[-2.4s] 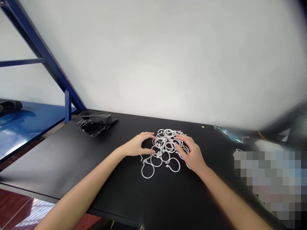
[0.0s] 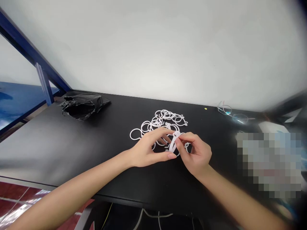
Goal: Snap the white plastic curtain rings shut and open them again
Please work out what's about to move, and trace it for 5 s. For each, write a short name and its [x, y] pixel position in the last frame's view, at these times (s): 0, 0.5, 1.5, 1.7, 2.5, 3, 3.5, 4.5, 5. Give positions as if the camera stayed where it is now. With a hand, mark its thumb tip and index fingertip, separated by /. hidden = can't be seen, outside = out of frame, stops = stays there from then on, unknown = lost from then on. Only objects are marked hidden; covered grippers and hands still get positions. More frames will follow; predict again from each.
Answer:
white plastic curtain ring: [174, 142] [169, 142] [119, 117] [118, 120] [116, 123] stops
white plastic curtain ring: hidden hidden [191, 150] [190, 152] [167, 147] [143, 127] [122, 119] stops
white plastic curtain ring: [174, 149] [174, 149] [174, 149] [174, 149] [174, 149] [174, 149] [176, 146] [158, 150] [125, 122]
left hand: [174, 157]/[177, 135] [174, 156]/[175, 139] [128, 117]/[122, 116] [124, 122]/[121, 118] [175, 161]/[177, 141] [150, 128]/[152, 119] [133, 119]/[129, 113] [164, 163]/[167, 148] [126, 121]/[125, 115]
right hand: [177, 140]/[177, 141] [176, 145]/[177, 138] [187, 143]/[190, 141] [189, 147]/[193, 149] [178, 146]/[173, 139] [172, 146]/[171, 141] [174, 152]/[182, 158] [168, 154]/[166, 155] [169, 149]/[167, 144]

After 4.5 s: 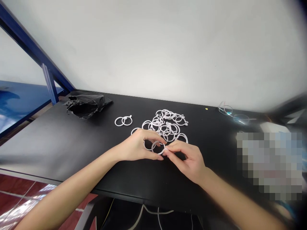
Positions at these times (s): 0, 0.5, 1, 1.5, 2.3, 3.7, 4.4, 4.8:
white plastic curtain ring: [158, 148] [126, 121] [126, 122] [126, 122] [126, 122] [126, 122] hidden hidden
white plastic curtain ring: [136, 132] [136, 132] [144, 147] [159, 145] [164, 151] [122, 116] stops
white plastic curtain ring: [148, 144] [148, 144] [142, 140] [159, 155] [158, 155] [165, 147] [138, 122] [132, 128]
left hand: [164, 160]/[167, 147] [127, 120]/[126, 115] [146, 146]/[146, 144] [160, 153]/[163, 141] [169, 162]/[173, 152] [170, 149]/[172, 149] [145, 122]/[144, 116] [132, 118]/[129, 117]
right hand: [168, 152]/[166, 153] [169, 148]/[167, 142] [170, 145]/[167, 145] [166, 151]/[167, 141] [170, 147]/[176, 153] [169, 148]/[166, 145] [170, 142]/[168, 136] [169, 143]/[166, 146]

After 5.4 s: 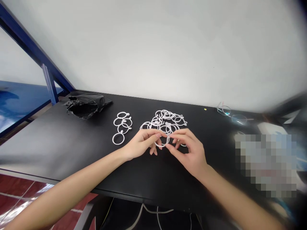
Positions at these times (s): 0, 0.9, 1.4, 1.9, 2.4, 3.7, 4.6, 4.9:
white plastic curtain ring: [161, 140] [159, 139] [159, 140] [126, 119] [128, 119] [127, 121] hidden hidden
white plastic curtain ring: hidden [182, 137] [182, 137] [182, 140] [182, 144] [164, 143] [123, 121] [121, 124]
white plastic curtain ring: hidden hidden hidden hidden hidden [181, 147] [185, 149] [165, 143]
left hand: [163, 135]/[168, 138] [165, 145]/[166, 137] [165, 147]/[167, 139] [128, 116]/[128, 111] [136, 116]/[137, 112] [164, 149]/[171, 138] [127, 122]/[126, 117] [159, 141]/[155, 123]
right hand: [169, 145]/[168, 140] [169, 145]/[167, 141] [171, 146]/[167, 143] [179, 135]/[179, 136] [176, 139]/[177, 140] [174, 148]/[172, 144] [176, 144]/[177, 145] [175, 139]/[176, 138]

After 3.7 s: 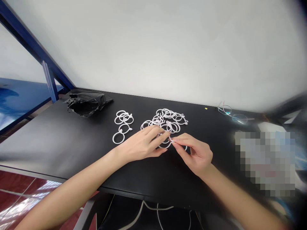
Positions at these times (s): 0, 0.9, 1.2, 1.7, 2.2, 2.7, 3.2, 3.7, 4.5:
white plastic curtain ring: [165, 141] [124, 120] [122, 122] [122, 122] hidden hidden hidden hidden hidden
white plastic curtain ring: [183, 146] [186, 147] [166, 141] [163, 142] [145, 126] [125, 118] [123, 119] stops
white plastic curtain ring: hidden hidden hidden hidden hidden hidden [175, 132] [173, 133] [165, 150]
left hand: [165, 147]/[172, 136] [128, 121]/[127, 115] [160, 139]/[157, 121] [166, 138]/[170, 136] [153, 128]/[151, 120] [129, 115]/[127, 114] [168, 148]/[168, 137] [164, 134]/[162, 138] [158, 130]/[161, 142]
right hand: [175, 146]/[173, 143] [177, 142]/[178, 144] [176, 137]/[177, 137] [170, 141]/[170, 138] [171, 140]/[170, 135] [167, 144]/[167, 149] [180, 127]/[176, 124] [180, 126]/[177, 123] [164, 145]/[164, 142]

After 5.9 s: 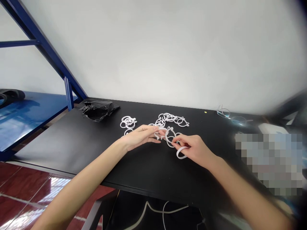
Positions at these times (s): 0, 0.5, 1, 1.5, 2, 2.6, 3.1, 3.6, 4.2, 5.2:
white plastic curtain ring: [182, 152] [179, 155] [184, 147] [180, 135] [167, 138] [167, 136] [168, 141] [138, 123] hidden [132, 131]
white plastic curtain ring: [162, 134] [167, 136] [169, 142] [169, 142] [169, 142] [169, 142] [169, 142] [169, 142] [170, 139] [159, 149]
left hand: [160, 126]/[163, 138] [158, 123]/[154, 132] [164, 136]/[168, 132] [163, 132]/[165, 120] [166, 144]/[173, 131] [170, 139]/[176, 135] [170, 145]/[177, 137] [139, 125]/[139, 123] [154, 124]/[155, 127] [173, 157]/[169, 144]
right hand: [173, 144]/[174, 147] [170, 146]/[171, 148] [176, 138]/[175, 136] [179, 130]/[176, 128] [168, 145]/[167, 138] [173, 146]/[171, 141] [174, 137]/[172, 138] [178, 135]/[180, 132] [172, 144]/[173, 148] [170, 149]/[164, 148]

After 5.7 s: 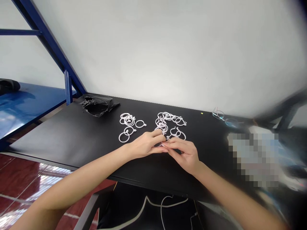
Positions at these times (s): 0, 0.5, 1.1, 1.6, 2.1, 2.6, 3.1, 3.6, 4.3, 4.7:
white plastic curtain ring: [164, 142] [141, 122] [139, 124] [139, 124] [139, 124] [139, 124] [139, 124] [139, 124] [139, 124] hidden
white plastic curtain ring: [175, 132] [175, 132] [181, 126] [162, 142] [164, 145] [146, 125] [147, 129] [144, 131] [144, 131] hidden
white plastic curtain ring: [181, 136] [181, 136] [181, 136] [181, 136] [181, 136] [181, 136] [181, 139] [168, 144] [161, 140] [149, 129]
left hand: [168, 151]/[162, 147] [150, 122]/[145, 123] [165, 132]/[166, 126] [167, 136]/[171, 140] [165, 147]/[161, 149] [151, 123]/[147, 125] [153, 125]/[152, 125] [172, 156]/[172, 142] [166, 143]/[170, 138] [156, 128]/[160, 122]
right hand: [166, 148]/[161, 148] [181, 125]/[181, 124] [187, 126]/[187, 123] [170, 142]/[167, 136] [166, 148]/[164, 149] [175, 134]/[175, 131] [175, 137]/[176, 135] [172, 139]/[173, 139] [170, 139]/[169, 138] [174, 133]/[175, 128]

